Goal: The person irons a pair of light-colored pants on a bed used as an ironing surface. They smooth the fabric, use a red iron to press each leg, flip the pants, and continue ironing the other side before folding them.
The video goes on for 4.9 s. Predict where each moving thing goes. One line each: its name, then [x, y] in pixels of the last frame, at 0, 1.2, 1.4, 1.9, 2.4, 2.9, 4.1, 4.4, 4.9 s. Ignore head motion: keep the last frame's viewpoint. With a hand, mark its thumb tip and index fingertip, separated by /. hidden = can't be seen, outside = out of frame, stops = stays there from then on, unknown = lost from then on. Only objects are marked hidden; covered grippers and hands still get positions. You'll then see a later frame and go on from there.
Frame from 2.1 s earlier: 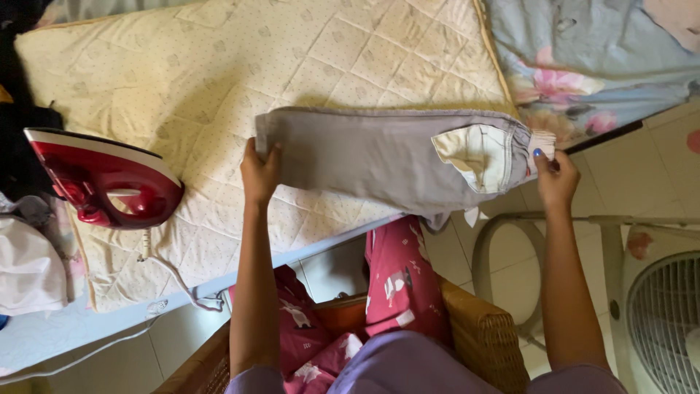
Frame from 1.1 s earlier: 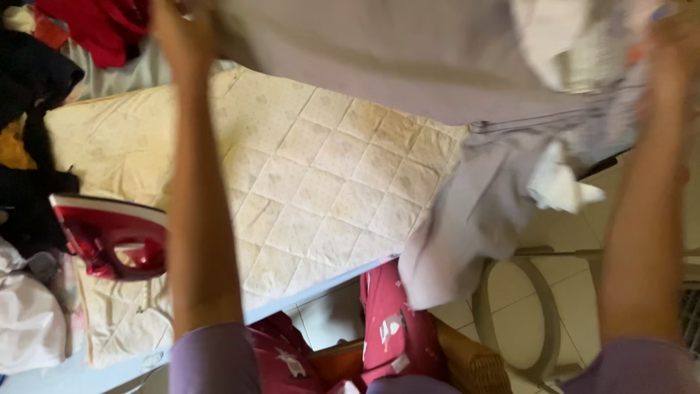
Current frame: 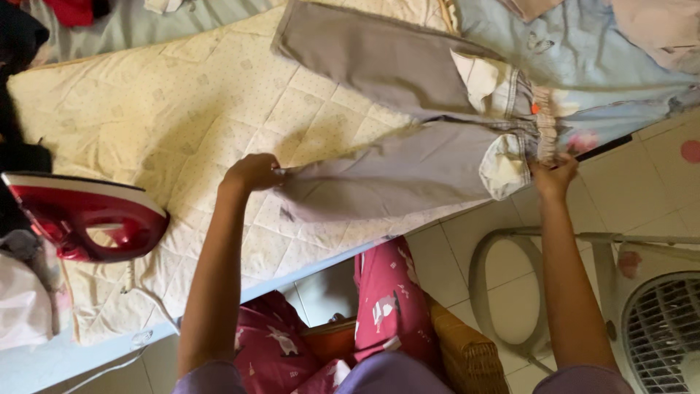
light gray pants: [446, 129] [416, 144] [415, 143] [394, 151] [389, 149] [377, 147] [394, 138] [398, 138] [402, 142]
red and white iron: [90, 219] [90, 219] [90, 219] [90, 219] [90, 219] [90, 219] [120, 196] [102, 209] [102, 209]
left hand: [291, 172]/[277, 166] [255, 233]/[242, 212] [244, 192]/[239, 201] [246, 193]/[237, 201] [235, 186]/[235, 191] [232, 190]/[228, 193] [134, 212]/[103, 210] [119, 227]/[75, 247] [218, 185]/[218, 189]
right hand: [533, 154]/[572, 145] [441, 224]/[430, 214] [430, 181]/[429, 176] [406, 132]/[396, 126] [405, 139]/[402, 129] [389, 134]/[395, 122] [345, 218]/[338, 182] [343, 216]/[338, 181] [369, 230]/[351, 208]

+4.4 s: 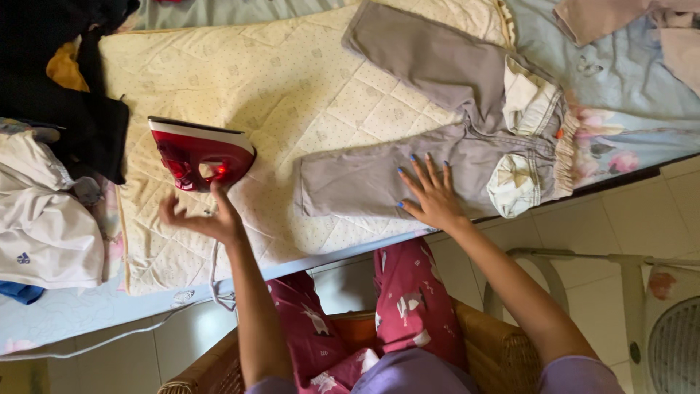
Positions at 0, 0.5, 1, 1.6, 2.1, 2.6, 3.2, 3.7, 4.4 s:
light gray pants: [465, 136] [472, 138] [468, 140] [464, 136] [442, 152] [463, 132] [463, 132] [458, 147] [459, 150]
left hand: [216, 180]/[177, 192] [296, 159]/[292, 164] [311, 212]/[293, 215] [290, 208]/[280, 214] [294, 159]/[287, 167] [282, 168]/[280, 174] [284, 168]/[281, 177] [295, 212]/[271, 196] [390, 197]/[385, 175]
right hand: [401, 204]/[401, 171] [423, 221]/[410, 197] [463, 212]/[452, 207] [487, 224]/[478, 212] [442, 156]/[445, 140] [425, 181]/[449, 148] [436, 174]/[455, 152] [449, 199]/[468, 170] [405, 202]/[409, 170]

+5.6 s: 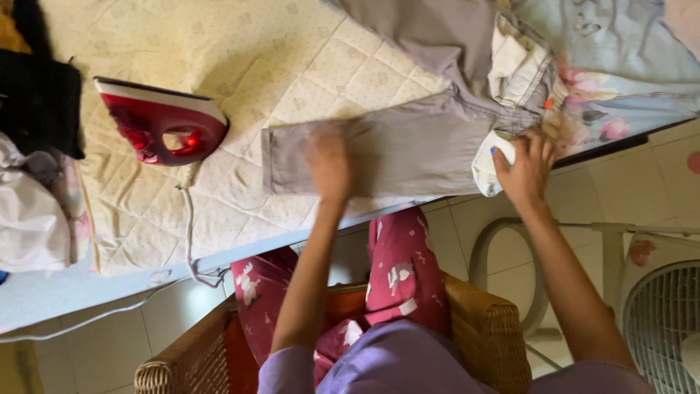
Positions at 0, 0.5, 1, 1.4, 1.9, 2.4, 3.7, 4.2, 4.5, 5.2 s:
left hand: [340, 148]/[334, 119] [396, 150]/[392, 124] [395, 151]/[392, 125] [388, 147]/[373, 121] [305, 159]/[285, 137] [279, 168]/[267, 145] [293, 161]/[277, 136] [280, 169]/[272, 144] [277, 171]/[264, 146] [179, 167]/[129, 174]
right hand: [497, 153]/[511, 145] [452, 167]/[445, 149] [450, 172]/[448, 163] [424, 148]/[430, 117] [428, 145]/[442, 114] [424, 139]/[432, 111] [427, 144]/[438, 115] [458, 174]/[482, 133] [460, 184]/[483, 135] [424, 172]/[434, 134]

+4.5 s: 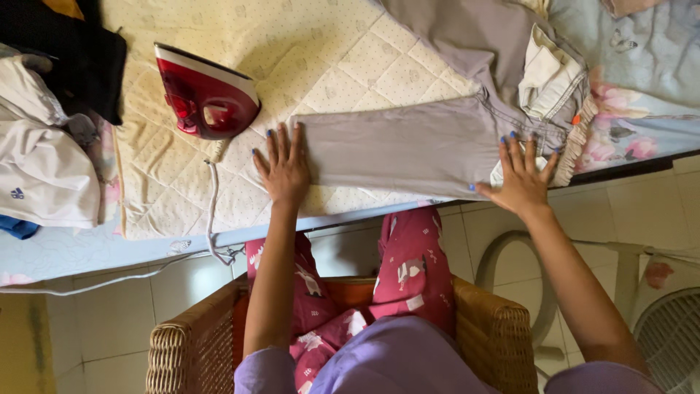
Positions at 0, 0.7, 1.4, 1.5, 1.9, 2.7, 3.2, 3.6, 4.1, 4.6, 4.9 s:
light gray pants: [472, 107] [471, 106] [465, 102] [459, 104] [463, 106] [456, 103] stops
red and white iron: [207, 95] [207, 95] [340, 152] [350, 150] [314, 147] [300, 127] [331, 123] [343, 130] [319, 142] [296, 159] [333, 164]
left hand: [300, 151]/[291, 126] [211, 134]/[165, 134] [377, 148]/[352, 137] [400, 147]/[371, 140] [359, 137]/[335, 126] [340, 119]/[312, 107] [351, 129]/[337, 110] [377, 138]/[349, 123] [345, 162]/[327, 146] [326, 175]/[302, 159] [366, 180]/[338, 163]
right hand: [474, 186]/[502, 141] [441, 169]/[455, 134] [455, 148]/[459, 122] [456, 147]/[459, 122] [457, 148]/[462, 123] stops

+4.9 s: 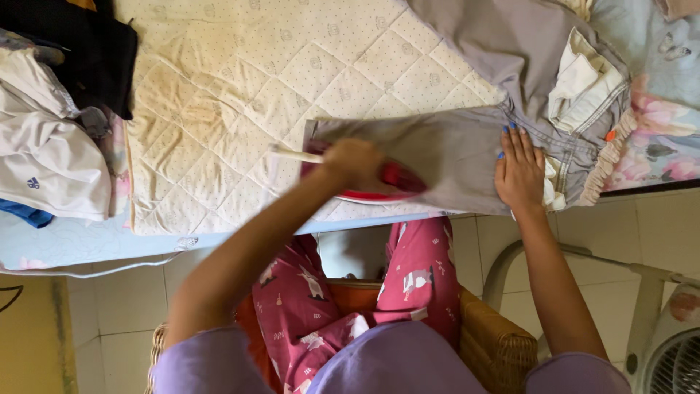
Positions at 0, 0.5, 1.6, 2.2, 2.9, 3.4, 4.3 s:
light gray pants: [501, 113] [501, 113] [522, 116] [512, 115] [521, 108] [524, 102] [510, 117]
red and white iron: [361, 175] [333, 171] [471, 163] [502, 153] [499, 141] [484, 128] [436, 175]
left hand: [397, 198]/[366, 174] [369, 174]/[350, 155] [520, 183]/[487, 169] [553, 166]/[515, 150] [545, 151]/[512, 137] [530, 136]/[494, 122] [474, 199]/[441, 181]
right hand: [502, 157]/[506, 131] [504, 158]/[508, 132] [572, 193]/[584, 189] [576, 160]/[612, 163] [595, 163]/[622, 160] [603, 166]/[639, 170] [614, 182]/[609, 183]

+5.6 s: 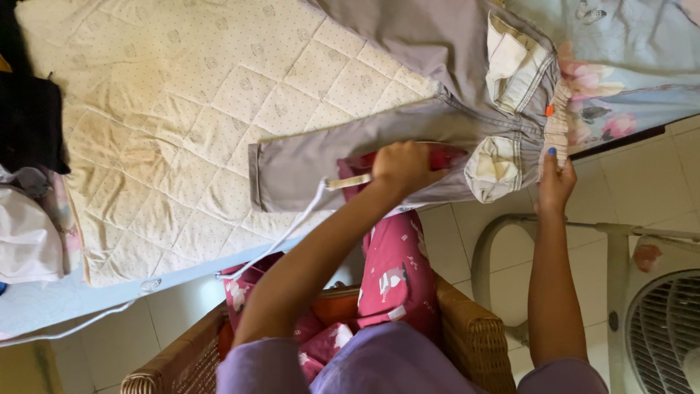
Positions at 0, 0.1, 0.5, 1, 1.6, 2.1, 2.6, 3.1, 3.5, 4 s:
light gray pants: [442, 107] [442, 107] [439, 106] [441, 108] [433, 109] [432, 106] [426, 104] [424, 110] [425, 105] [428, 103]
red and white iron: [402, 166] [372, 173] [413, 154] [309, 174] [227, 181] [287, 178] [235, 202] [80, 113] [129, 139] [125, 133]
left hand: [453, 171]/[421, 165] [425, 172]/[391, 167] [462, 155]/[432, 148] [348, 164]/[321, 163] [261, 163]/[233, 169] [326, 194]/[298, 177] [271, 211]/[239, 200] [77, 123]/[74, 133] [134, 158]/[129, 156] [130, 160]/[87, 167]
right hand: [551, 153]/[548, 154] [552, 155]/[547, 155] [514, 149]/[534, 138] [410, 159]/[417, 131] [409, 160]/[414, 130] [432, 149]/[430, 126] [436, 151]/[431, 124] [320, 171]/[319, 138] [293, 166]/[298, 133] [338, 182]/[340, 151]

